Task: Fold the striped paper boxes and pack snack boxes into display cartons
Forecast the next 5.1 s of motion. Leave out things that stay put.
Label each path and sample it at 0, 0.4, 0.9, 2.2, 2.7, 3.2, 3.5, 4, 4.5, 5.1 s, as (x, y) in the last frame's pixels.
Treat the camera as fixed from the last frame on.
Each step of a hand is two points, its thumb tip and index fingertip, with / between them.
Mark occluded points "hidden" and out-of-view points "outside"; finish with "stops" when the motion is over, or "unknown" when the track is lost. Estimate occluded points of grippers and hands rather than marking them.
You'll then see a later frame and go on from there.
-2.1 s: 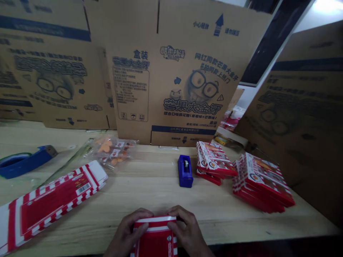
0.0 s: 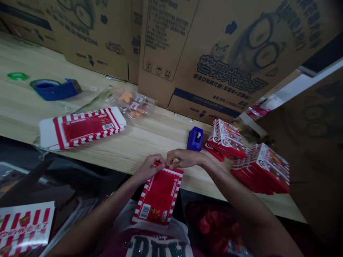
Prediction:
red striped paper box: (159, 196) (158, 195) (161, 192) (270, 153) (280, 163) stops
red striped paper box: (83, 128) (83, 128) (83, 128) (83, 128) (88, 126) (95, 123) (155, 150) (161, 164) (165, 168) (160, 180)
right hand: (171, 169)/(172, 168) (165, 170)/(166, 164) (170, 166)/(173, 168) (304, 175)/(298, 170) unknown

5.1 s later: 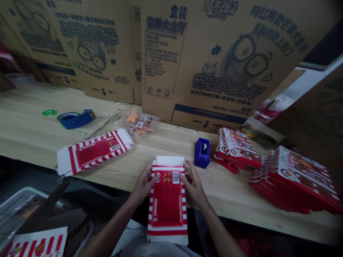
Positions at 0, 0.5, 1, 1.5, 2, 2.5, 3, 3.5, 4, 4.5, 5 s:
red striped paper box: (168, 200) (169, 204) (170, 206) (172, 206) (171, 206) (172, 206) (169, 210) (170, 206) (166, 199) (146, 200) (143, 210)
left hand: (161, 175)/(159, 160) (161, 171)/(163, 174) (161, 172)/(165, 172) (163, 166)/(156, 177) (161, 174)/(164, 175) (163, 174)/(165, 176) (164, 179)/(164, 181) (165, 178)/(165, 174) (161, 169)/(161, 165) (163, 166)/(161, 167) (164, 174)/(163, 174)
right hand: (181, 176)/(185, 161) (185, 174)/(183, 174) (185, 175)/(184, 177) (179, 171)/(182, 174) (182, 176)/(178, 178) (183, 175)/(186, 177) (189, 182)/(187, 177) (205, 155)/(204, 159) (205, 164)/(202, 165) (196, 168)/(195, 172) (166, 181)/(172, 182)

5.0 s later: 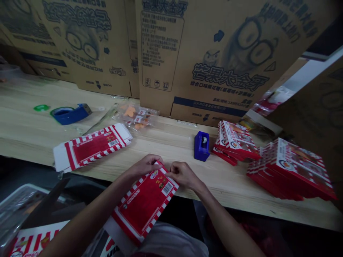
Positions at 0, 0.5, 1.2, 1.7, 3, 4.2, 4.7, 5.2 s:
red striped paper box: (145, 202) (144, 202) (144, 171) (145, 164) (145, 166) (147, 168) (150, 161) (162, 198)
clear plastic snack pack: (137, 117) (137, 117) (132, 115) (133, 115) (194, 190) (182, 172) hidden hidden
left hand: (165, 168)/(163, 168) (157, 167)/(159, 167) (136, 178)/(137, 158) (149, 171)/(159, 164) (147, 180)/(156, 152) (154, 184)/(159, 157) (161, 172)/(153, 146) (158, 181)/(157, 161)
right hand: (167, 174)/(172, 175) (166, 172)/(167, 173) (151, 121)/(152, 119) (132, 113)/(135, 108) (191, 163)/(187, 154) (197, 170)/(197, 167) (175, 172)/(182, 175) (183, 180)/(184, 170)

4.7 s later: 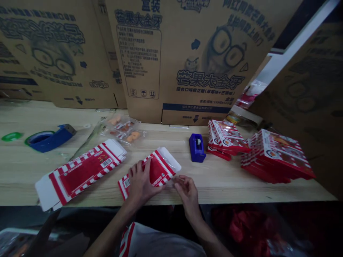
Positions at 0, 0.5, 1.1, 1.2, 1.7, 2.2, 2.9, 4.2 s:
red striped paper box: (150, 175) (168, 212) (172, 220) (173, 223) (173, 230) (169, 230) (169, 232) (173, 227)
left hand: (163, 185)/(150, 159) (161, 195)/(157, 174) (166, 203)/(163, 183) (168, 202)/(164, 191) (159, 189)/(156, 180) (161, 190)/(161, 191) (163, 192)/(164, 194) (171, 186)/(169, 191)
right hand: (177, 182)/(184, 184) (186, 188)/(185, 177) (186, 190)/(183, 181) (185, 191)/(181, 188) (179, 188)/(175, 184) (176, 188)/(174, 184) (178, 193)/(176, 193) (201, 163)/(200, 168)

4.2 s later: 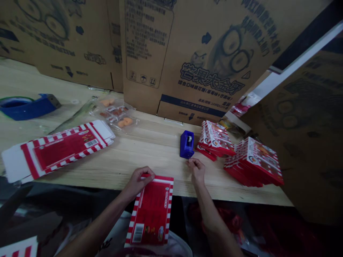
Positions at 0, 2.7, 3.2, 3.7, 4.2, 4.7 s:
red striped paper box: (152, 211) hidden (223, 132) stops
red striped paper box: (60, 150) (65, 145) (60, 149) (136, 164) (158, 171) (159, 169)
left hand: (155, 175)/(153, 179) (82, 152)/(80, 128) (81, 151)/(74, 125) (143, 170)/(132, 138) (147, 166)/(145, 163) (143, 175)/(146, 182)

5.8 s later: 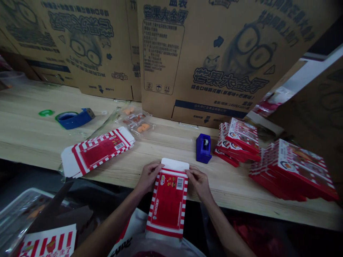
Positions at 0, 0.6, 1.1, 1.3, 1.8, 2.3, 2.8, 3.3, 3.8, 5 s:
red striped paper box: (168, 199) (170, 201) (170, 204) (170, 206) (169, 205) (169, 205) (164, 193) (148, 200) (132, 192) (142, 172)
clear plastic snack pack: (137, 120) (137, 120) (137, 120) (137, 120) (137, 120) (137, 120) (137, 120) (137, 120) (137, 120) (225, 184)
left hand: (163, 167)/(165, 168) (166, 169)/(167, 172) (164, 170)/(164, 175) (164, 172)/(164, 177) (163, 176)/(163, 177) (165, 177)/(164, 173) (164, 162)/(163, 160) (171, 172)/(170, 172) (142, 163)/(144, 162) (140, 192)/(156, 163)
right hand: (187, 172)/(185, 171) (187, 174)/(182, 172) (183, 174)/(184, 177) (184, 176)/(184, 180) (208, 162)/(208, 159) (209, 153)/(207, 154) (207, 161)/(205, 165) (170, 178)/(176, 180) (153, 165)/(151, 170) (209, 153)/(210, 154)

